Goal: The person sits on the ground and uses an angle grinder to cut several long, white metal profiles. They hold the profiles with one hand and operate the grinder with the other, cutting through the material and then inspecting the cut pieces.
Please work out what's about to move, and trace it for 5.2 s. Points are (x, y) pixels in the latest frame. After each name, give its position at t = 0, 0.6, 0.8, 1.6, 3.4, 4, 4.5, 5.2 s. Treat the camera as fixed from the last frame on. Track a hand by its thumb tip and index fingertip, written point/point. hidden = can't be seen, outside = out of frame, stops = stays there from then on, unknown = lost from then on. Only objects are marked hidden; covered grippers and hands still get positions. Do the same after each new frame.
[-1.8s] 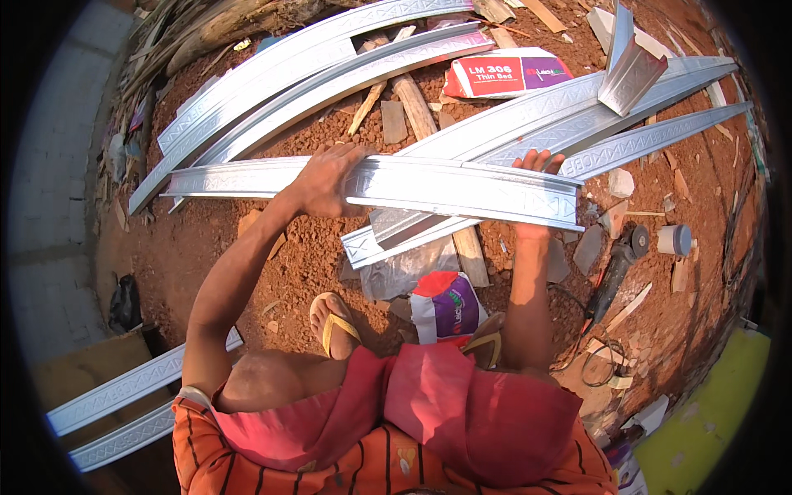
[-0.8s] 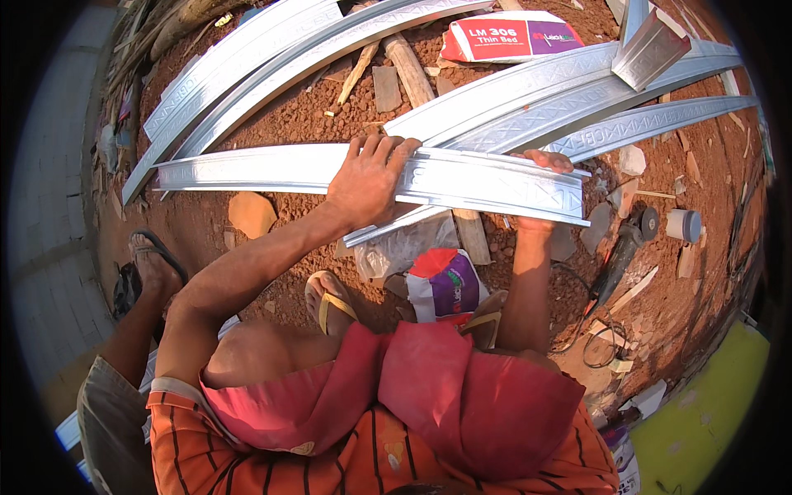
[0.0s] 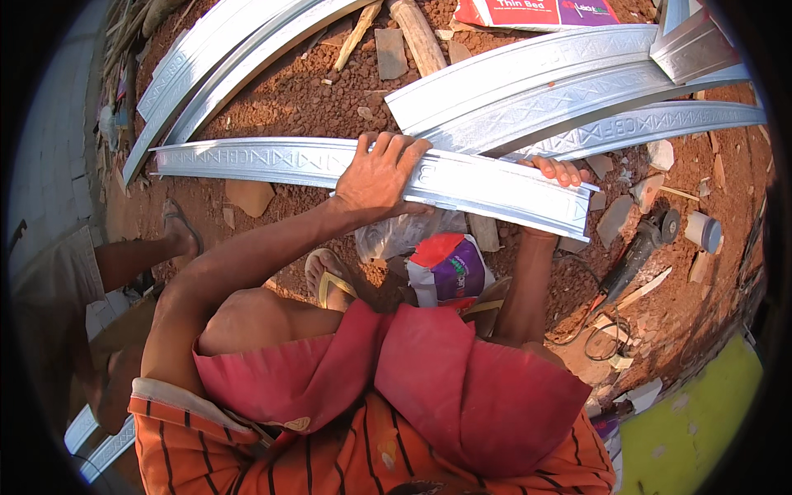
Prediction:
long silver-white metal channel profile: (334, 162) (332, 163) (333, 163) (323, 162) (56, 166) hidden hidden hidden
left hand: (424, 209)/(422, 142) (420, 203)/(426, 144) (422, 206)/(428, 146) (432, 174)/(442, 128) unknown
right hand: (583, 171)/(578, 188) (591, 178)/(581, 193) (599, 179)/(578, 199) (534, 151)/(475, 181) (532, 146)/(507, 137) unknown

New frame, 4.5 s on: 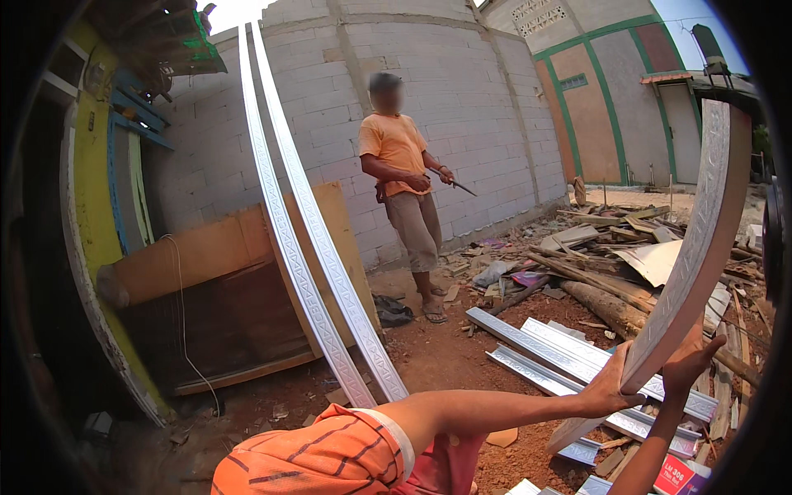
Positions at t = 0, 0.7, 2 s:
long silver-white metal channel profile: (674, 309) (644, 307) (625, 302)
left hand: (638, 397)/(631, 339) (626, 392)/(614, 330) (617, 348)/(598, 264)
right hand: (724, 332)/(696, 290) (611, 350)/(629, 328) (581, 373)/(602, 353)

